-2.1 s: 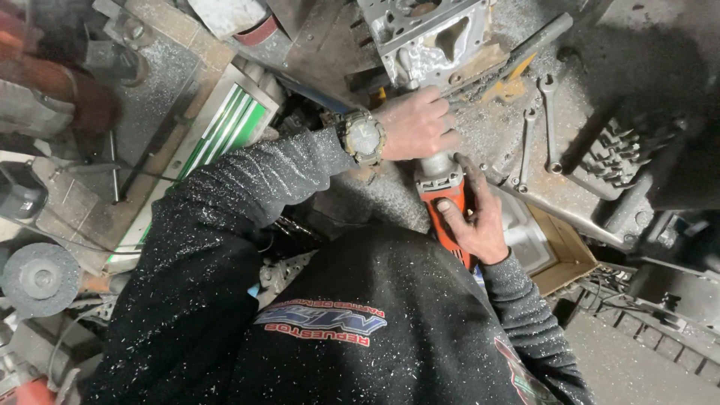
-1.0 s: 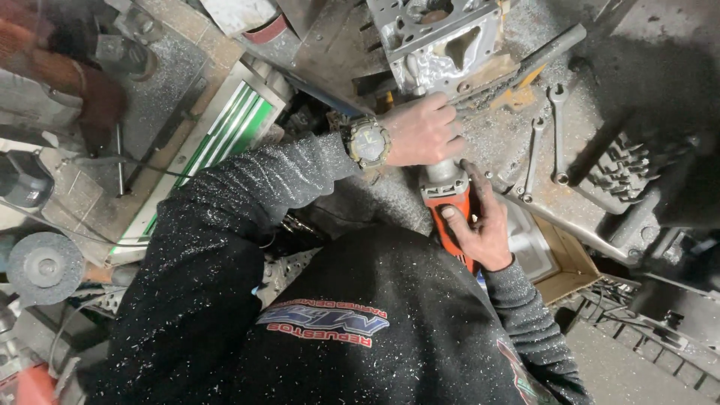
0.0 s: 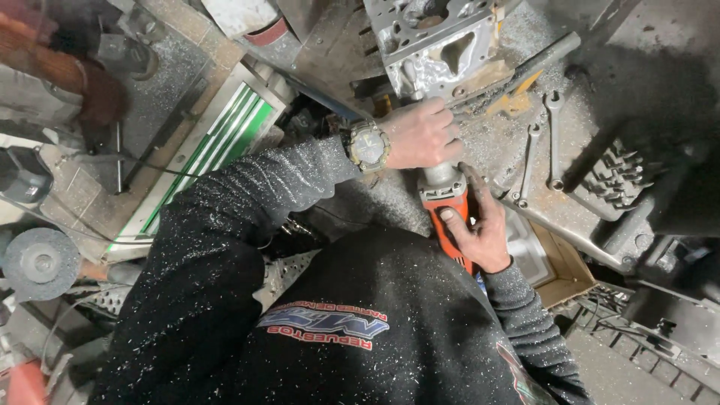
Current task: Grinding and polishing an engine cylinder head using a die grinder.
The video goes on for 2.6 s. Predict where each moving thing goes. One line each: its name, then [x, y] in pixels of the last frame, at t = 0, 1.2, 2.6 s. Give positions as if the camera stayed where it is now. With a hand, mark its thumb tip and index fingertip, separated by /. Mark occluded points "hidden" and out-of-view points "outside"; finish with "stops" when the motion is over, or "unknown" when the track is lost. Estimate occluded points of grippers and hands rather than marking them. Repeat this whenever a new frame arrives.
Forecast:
left hand: [459, 130]/[446, 138] [459, 142]/[449, 147] [453, 145]/[448, 148]

